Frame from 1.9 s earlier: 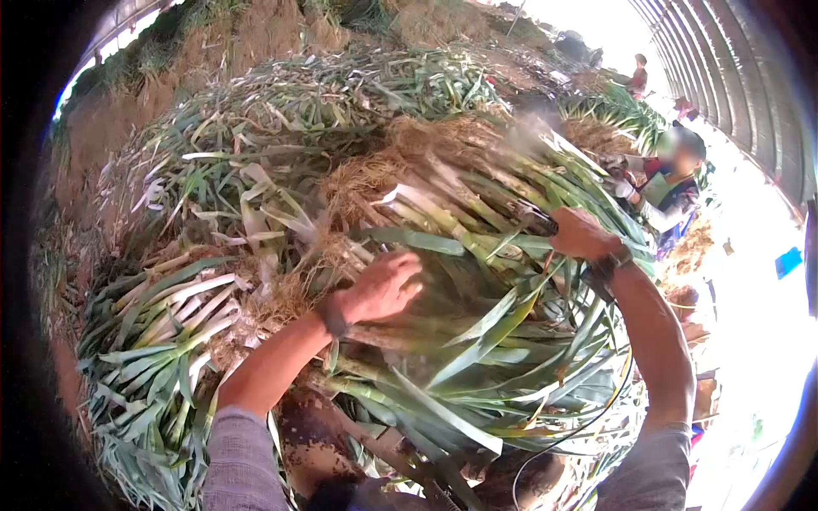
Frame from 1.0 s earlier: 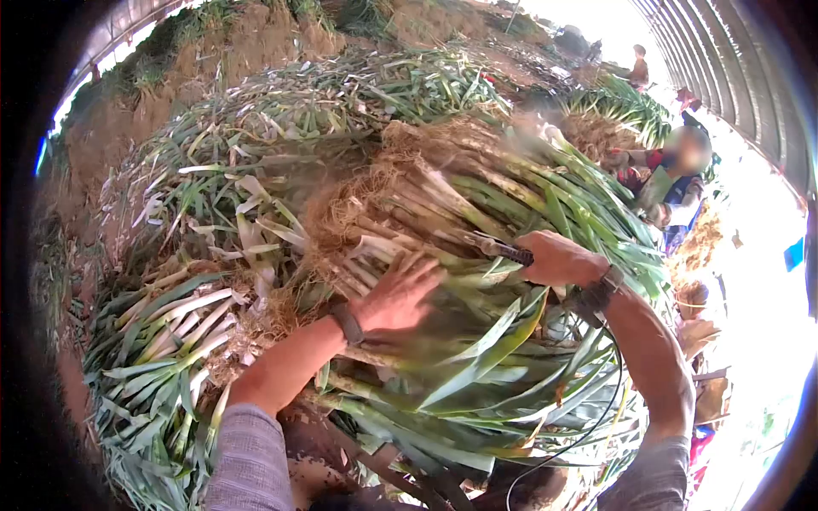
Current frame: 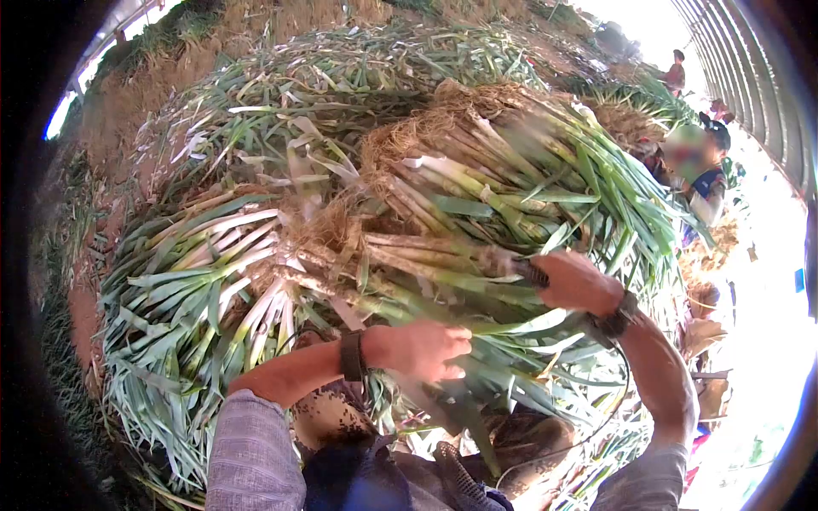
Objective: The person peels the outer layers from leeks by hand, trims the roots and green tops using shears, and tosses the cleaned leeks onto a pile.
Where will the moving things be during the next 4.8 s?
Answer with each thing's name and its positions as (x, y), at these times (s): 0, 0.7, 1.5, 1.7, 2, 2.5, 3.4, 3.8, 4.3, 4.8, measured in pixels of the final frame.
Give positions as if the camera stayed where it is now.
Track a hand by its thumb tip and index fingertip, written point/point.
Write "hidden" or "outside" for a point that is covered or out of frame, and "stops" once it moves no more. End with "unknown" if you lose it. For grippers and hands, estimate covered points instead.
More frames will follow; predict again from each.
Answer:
black-handled trimming tool: (514, 266) (538, 303) (463, 350) (482, 354) (531, 379) (559, 376) (511, 395) (510, 391) (504, 388) (502, 364)
thick leek: (399, 314) (406, 305) (407, 278) (411, 282) (391, 284) (399, 263) (449, 321) (454, 318) (452, 337) (448, 324)
left hand: (458, 372)/(465, 345) (389, 311)/(393, 306) (391, 287)/(393, 276) (396, 283)/(395, 280) (362, 261)/(360, 255) (395, 188)/(419, 197) (455, 309)/(456, 308) (459, 290)/(463, 293) (453, 318)/(461, 323) (449, 276)/(448, 280)
right hand: (544, 288)/(543, 279) (563, 330)/(561, 317) (488, 366)/(486, 349) (495, 370)/(499, 351) (540, 401)/(543, 382) (559, 408)/(567, 393) (524, 414)/(532, 404) (523, 411)/(530, 402) (518, 406)/(525, 393) (507, 380)/(515, 367)

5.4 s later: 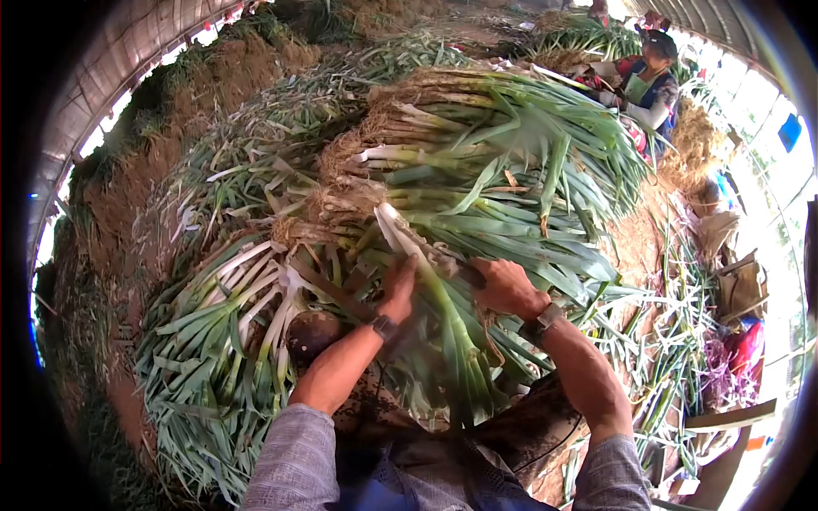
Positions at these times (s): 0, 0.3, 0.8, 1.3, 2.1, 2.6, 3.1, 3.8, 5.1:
black-handled trimming tool: (454, 266) (473, 284) (469, 285) (462, 283) (458, 346) (432, 341) (439, 341) (437, 287) (477, 309)
thick leek: (435, 291) (434, 294) (424, 296) (429, 313) (318, 281) (272, 251) (283, 241) (296, 259) (134, 272)
left hand: (414, 251)/(418, 250) (390, 236)/(399, 242) (352, 191)/(367, 191) (380, 224)/(394, 227) (269, 189)/(292, 201) (209, 166)/(236, 179) (204, 155)/(233, 165) (231, 167)/(262, 190) (131, 188)/(135, 218)
right hand: (475, 283)/(474, 266) (494, 301)/(493, 285) (487, 302)/(486, 284) (481, 298)/(479, 280) (490, 352)/(480, 341) (470, 351)/(459, 336) (478, 343)/(472, 332) (454, 308)/(458, 279) (499, 319)/(499, 313)

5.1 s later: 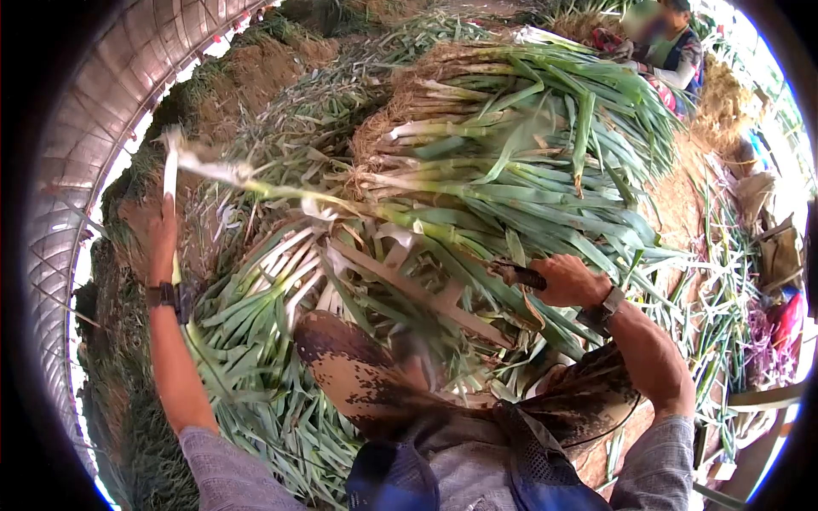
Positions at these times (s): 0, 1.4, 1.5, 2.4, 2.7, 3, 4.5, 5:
black-handled trimming tool: (515, 273) (540, 268) (547, 268) (526, 274) (483, 250) (463, 248) (540, 275) (546, 275)
thick leek: (175, 268) (289, 401) stops
leek with loose outer layers: (428, 230) (443, 231) (457, 239) (481, 264) (478, 266) (487, 268) (454, 254) (433, 234)
left hand: (165, 191)/(172, 218) (436, 225)/(430, 228) (468, 246)/(467, 244) (493, 283)/(498, 279) (495, 281)/(500, 278) (497, 284)/(501, 278) (465, 257)/(461, 253) (416, 215)/(419, 218)
right hand: (538, 282)/(538, 277) (564, 278)/(557, 264) (570, 279)/(564, 267) (548, 287)/(543, 273) (501, 262)/(496, 250) (480, 257)/(475, 243) (560, 292)/(552, 268) (567, 295)/(560, 269)

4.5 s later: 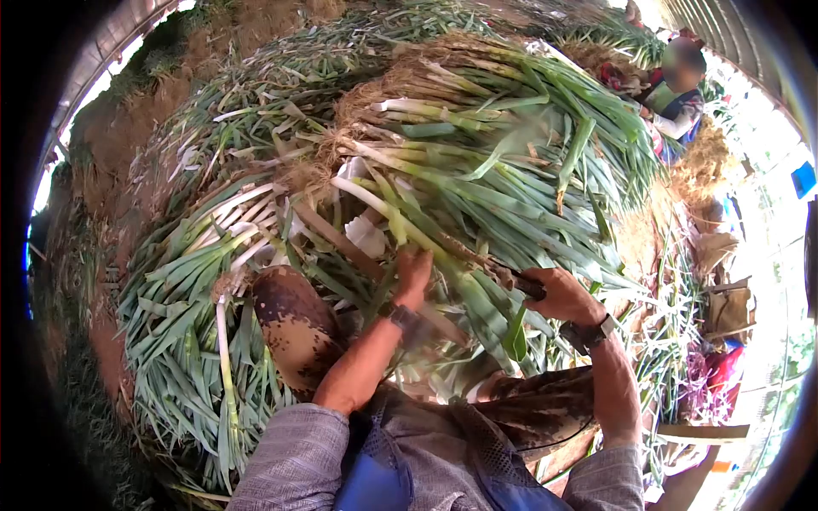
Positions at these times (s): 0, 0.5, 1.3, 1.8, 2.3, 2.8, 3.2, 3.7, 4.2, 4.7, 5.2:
black-handled trimming tool: (510, 278) (519, 280) (488, 286) (481, 274) (480, 263) (441, 233) (447, 239) (435, 246) (440, 236) (472, 261) (462, 265)
leek with loose outer layers: (422, 240) (409, 215) (366, 185) (360, 176) (289, 184) (354, 193) (346, 192) (353, 202) (376, 221) (398, 257) (394, 260)
left hand: (432, 245)/(429, 240) (395, 192)/(397, 196) (340, 147)/(350, 132) (342, 136)/(336, 140) (250, 147)/(239, 151) (309, 150)/(339, 149) (298, 135)/(334, 135) (325, 142)/(332, 143) (339, 149)/(367, 160) (398, 222)/(401, 230) (392, 215)/(388, 213)
right hand: (527, 298)/(523, 273) (537, 302)/(534, 276) (514, 300)/(506, 280) (506, 288)/(505, 270) (511, 278)/(509, 264) (464, 252)/(463, 228) (470, 255)/(469, 231) (462, 261)/(455, 241) (455, 255)/(459, 231) (494, 278)/(496, 265) (485, 282)/(486, 267)

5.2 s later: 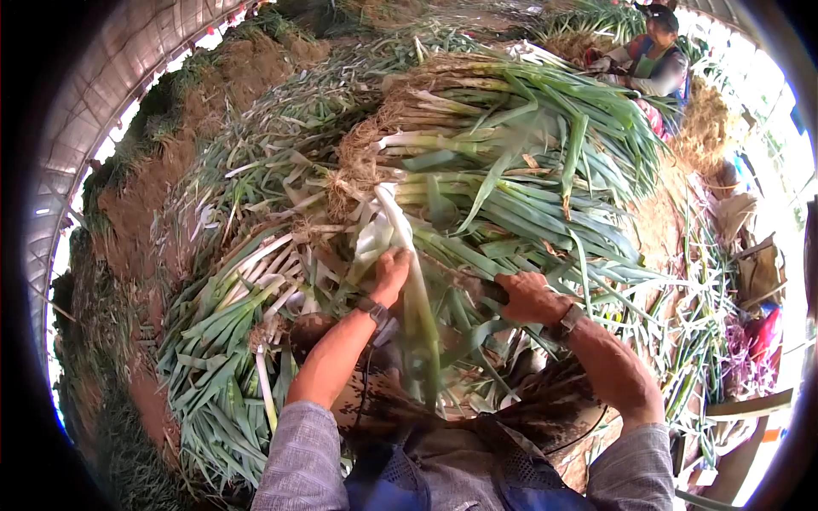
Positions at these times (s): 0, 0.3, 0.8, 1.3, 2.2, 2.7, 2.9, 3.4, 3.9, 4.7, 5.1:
black-handled trimming tool: (479, 289) (480, 267) (473, 249) (476, 259) (468, 255) (468, 256) (455, 267) (488, 264) (476, 265) (505, 265) (541, 307)
leek with loose outer layers: (417, 291) (413, 275) (426, 271) (434, 275) (429, 283) (376, 297) (386, 295) (301, 279) (149, 390) (180, 383) (180, 383)
slender leek: (419, 233) (419, 233) (419, 233) (419, 233) (419, 233) (419, 233) (419, 233) (419, 233) (419, 233) (414, 226) (440, 266)
left hand: (408, 249)/(404, 247) (394, 214)/(400, 216) (419, 225)/(413, 228) (414, 228)/(411, 228) (415, 243)/(422, 241) (347, 220)/(371, 243) (381, 249)/(396, 280) (209, 202)/(241, 209) (211, 241)/(216, 248) (400, 213)/(400, 215) (429, 247)/(429, 250)
right hand: (504, 301)/(503, 287) (499, 284)/(501, 268) (497, 267)/(497, 249) (499, 273)/(494, 253) (486, 268)/(486, 246) (483, 272)/(483, 246) (481, 280)/(475, 259) (515, 276)/(507, 261) (501, 277)/(493, 265) (523, 277)/(515, 260) (558, 313)/(552, 298)

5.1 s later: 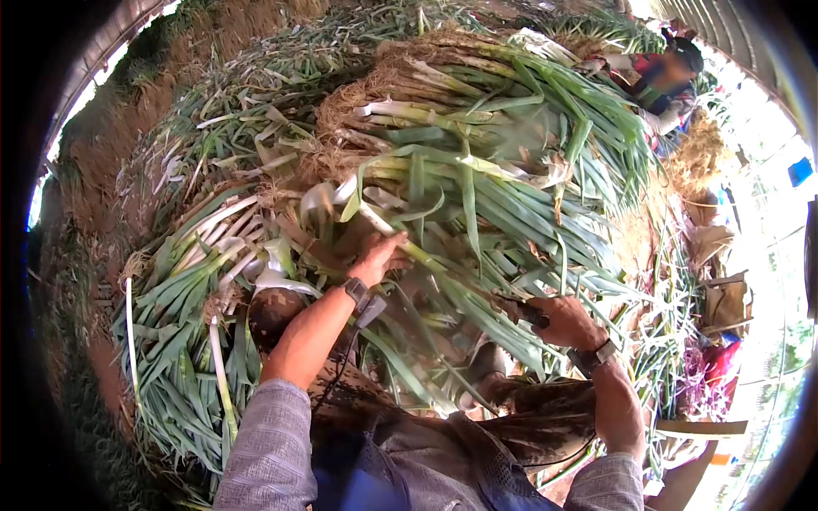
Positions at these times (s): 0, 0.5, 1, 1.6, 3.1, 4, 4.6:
black-handled trimming tool: (518, 309) (489, 293) (480, 274) (459, 249) (476, 271) (461, 240) (482, 267)
slender leek: (419, 255) (409, 247) (424, 252) (443, 261) (392, 241) (157, 279) (170, 295)
left hand: (404, 229)/(403, 231) (395, 221)/(399, 224) (407, 225)/(417, 228) (426, 236)/(434, 238) (358, 198)/(376, 196) (170, 201)/(175, 205) (339, 188)/(345, 194)
right hand: (534, 318)/(530, 301) (515, 302)/(506, 292) (502, 285)/(493, 273) (482, 268)/(472, 245) (489, 282)/(486, 261) (468, 254)/(463, 234) (503, 281)/(498, 265)

